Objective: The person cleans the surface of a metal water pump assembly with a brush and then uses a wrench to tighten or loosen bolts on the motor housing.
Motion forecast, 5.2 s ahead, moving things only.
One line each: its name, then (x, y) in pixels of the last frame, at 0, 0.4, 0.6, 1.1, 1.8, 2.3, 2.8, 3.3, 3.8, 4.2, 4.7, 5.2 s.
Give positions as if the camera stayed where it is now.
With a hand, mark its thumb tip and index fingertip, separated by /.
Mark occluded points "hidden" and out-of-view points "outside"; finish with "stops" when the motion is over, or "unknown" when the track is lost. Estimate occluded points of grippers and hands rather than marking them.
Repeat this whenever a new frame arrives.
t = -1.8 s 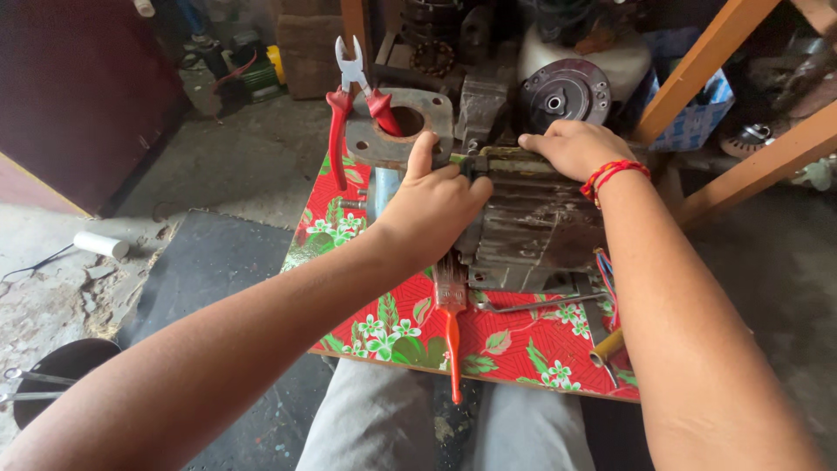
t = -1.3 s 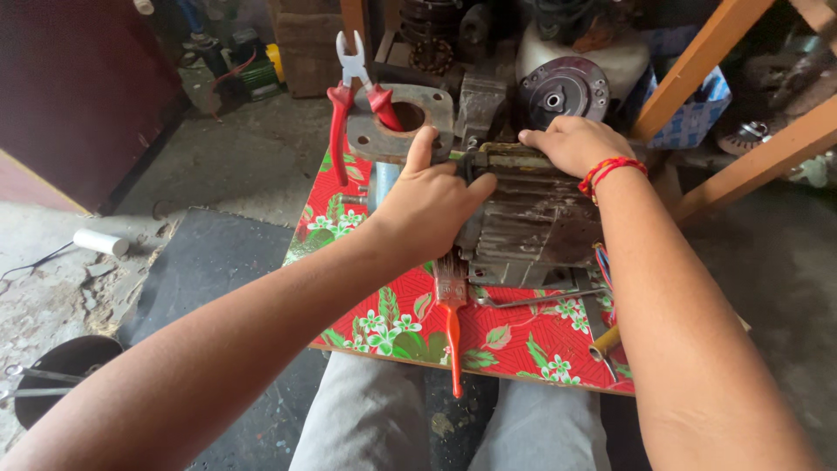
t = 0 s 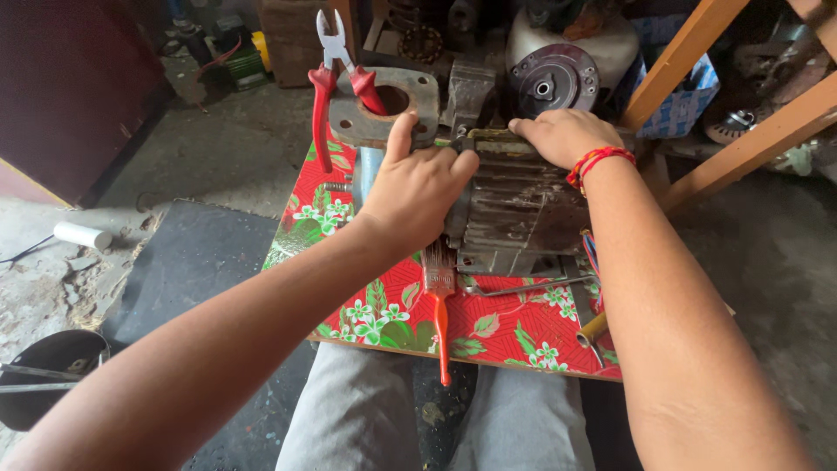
left hand: (438, 187)/(456, 174) (438, 203)/(456, 177) (444, 196)/(456, 182) (442, 187)/(450, 181) (437, 197)/(450, 190) (432, 207)/(434, 184) (434, 202)/(435, 189) (430, 203)/(430, 188) (430, 206)/(428, 187) (435, 208)/(436, 181) stops

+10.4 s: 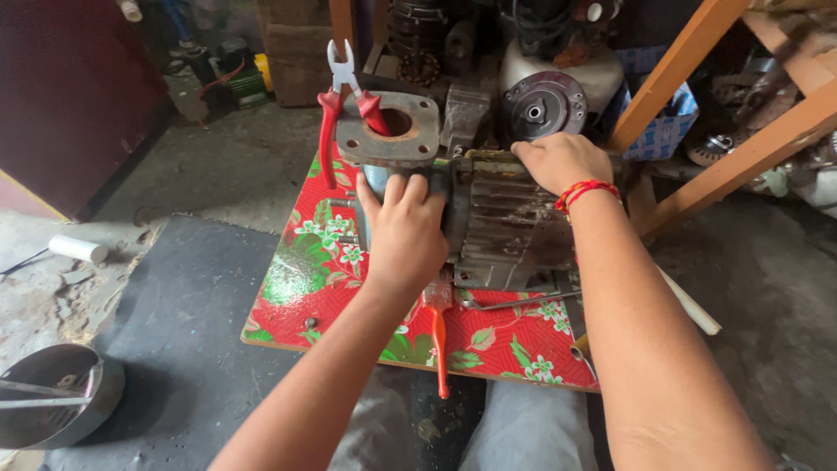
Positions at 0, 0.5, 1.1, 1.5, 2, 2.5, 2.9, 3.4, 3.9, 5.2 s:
left hand: (434, 219)/(435, 210) (432, 206)/(436, 195) (443, 215)/(438, 206) (434, 223)/(436, 206) (433, 217)/(434, 207) (438, 224)/(444, 209) (440, 226)/(461, 181) (448, 213)/(454, 207) (514, 320)/(517, 294) (495, 222)/(476, 147)
right hand: (518, 147)/(527, 157) (516, 147)/(527, 157) (520, 146)/(529, 156) (519, 146)/(529, 156) (519, 147)/(529, 160) (517, 146)/(528, 155) (518, 145)/(529, 154) (518, 146)/(527, 157) (517, 143)/(527, 151) (527, 170)/(531, 149)

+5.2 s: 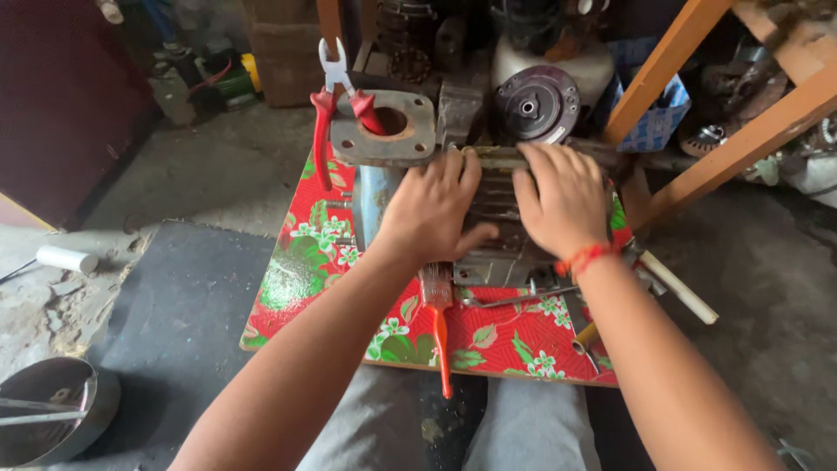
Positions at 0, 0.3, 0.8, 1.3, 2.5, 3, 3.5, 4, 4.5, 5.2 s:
silver ring wrench: (521, 298) (521, 298) (516, 305) (536, 227) (484, 69) (445, 87) (494, 87) (480, 79) (471, 72) (459, 54)
left hand: (488, 227)/(466, 154) (493, 255)/(467, 155) (483, 253)/(464, 158) (450, 127)/(424, 115) (430, 140)/(423, 140) (442, 115)/(430, 120) (448, 128)/(431, 127) (445, 126)/(432, 132) (446, 129)/(432, 134) (440, 123)/(423, 116)
right hand: (517, 174)/(521, 153) (560, 287)/(554, 288) (551, 299)/(550, 296) (576, 249)/(584, 244) (495, 57)/(478, 58) (439, 103)/(433, 106) (468, 110)/(485, 107) (455, 101)/(464, 106) (458, 99)/(450, 110) (446, 90)/(439, 94)

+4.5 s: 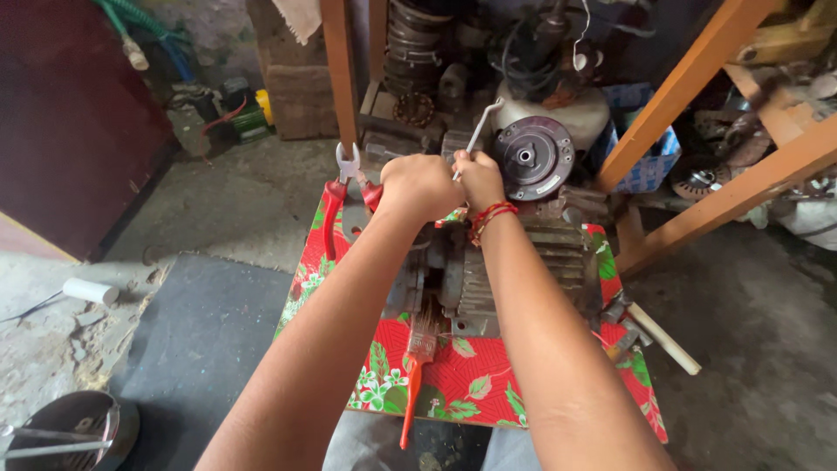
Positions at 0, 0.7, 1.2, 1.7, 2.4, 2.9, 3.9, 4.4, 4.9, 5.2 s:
silver ring wrench: (473, 141) (461, 130) (462, 133) (502, 130) (477, 122) (481, 150) (482, 123) (453, 130) stops
left hand: (450, 190)/(437, 191) (444, 183)/(428, 174) (441, 199)/(432, 192) (452, 178)/(444, 173) (441, 164)/(435, 161) (439, 101)/(434, 112) (449, 176)/(445, 177) (449, 161)/(442, 171) (449, 163)/(445, 168) (446, 175)/(440, 169)
right hand: (461, 152)/(453, 162) (450, 148)/(444, 150) (451, 150)/(444, 151) (488, 136)/(480, 129) (471, 154)/(520, 119) (475, 132)/(472, 132) (480, 126)/(465, 137) (446, 145)/(442, 133) (454, 123)/(446, 113) (474, 31)/(454, 65)

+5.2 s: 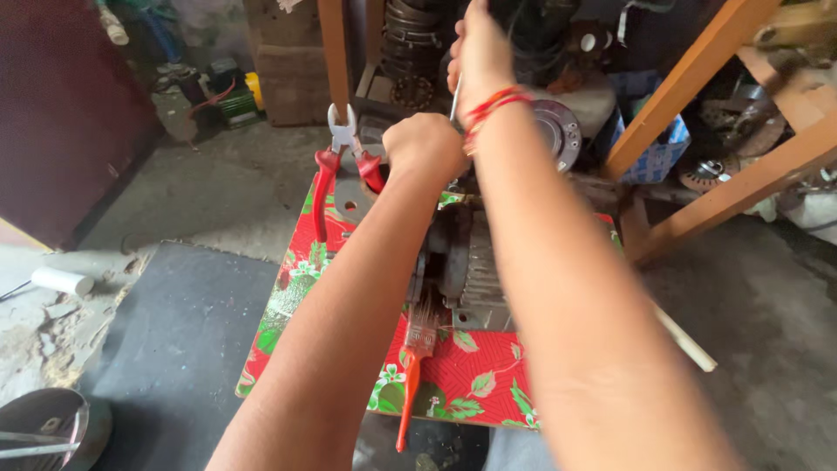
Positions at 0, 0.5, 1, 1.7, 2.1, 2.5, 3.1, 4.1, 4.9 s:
silver ring wrench: (456, 97) (466, 89) (476, 81) (480, 81) (482, 81) (483, 83) (480, 83) (475, 95) (478, 98)
left hand: (446, 151)/(439, 145) (449, 133)/(440, 144) (457, 145)/(449, 144) (459, 147)/(452, 145) (465, 146)/(455, 144) (463, 150)/(454, 146) (459, 146)/(452, 145) (431, 113)/(437, 102) (447, 123)/(448, 117)
right hand: outside/(458, 27) (490, 3)/(457, 61) (475, 31)/(455, 61) (479, 32)/(460, 63) (481, 31)/(462, 63) (481, 33)/(463, 65) (479, 32)/(459, 64) (481, 34)/(464, 68) (484, 35)/(465, 77)

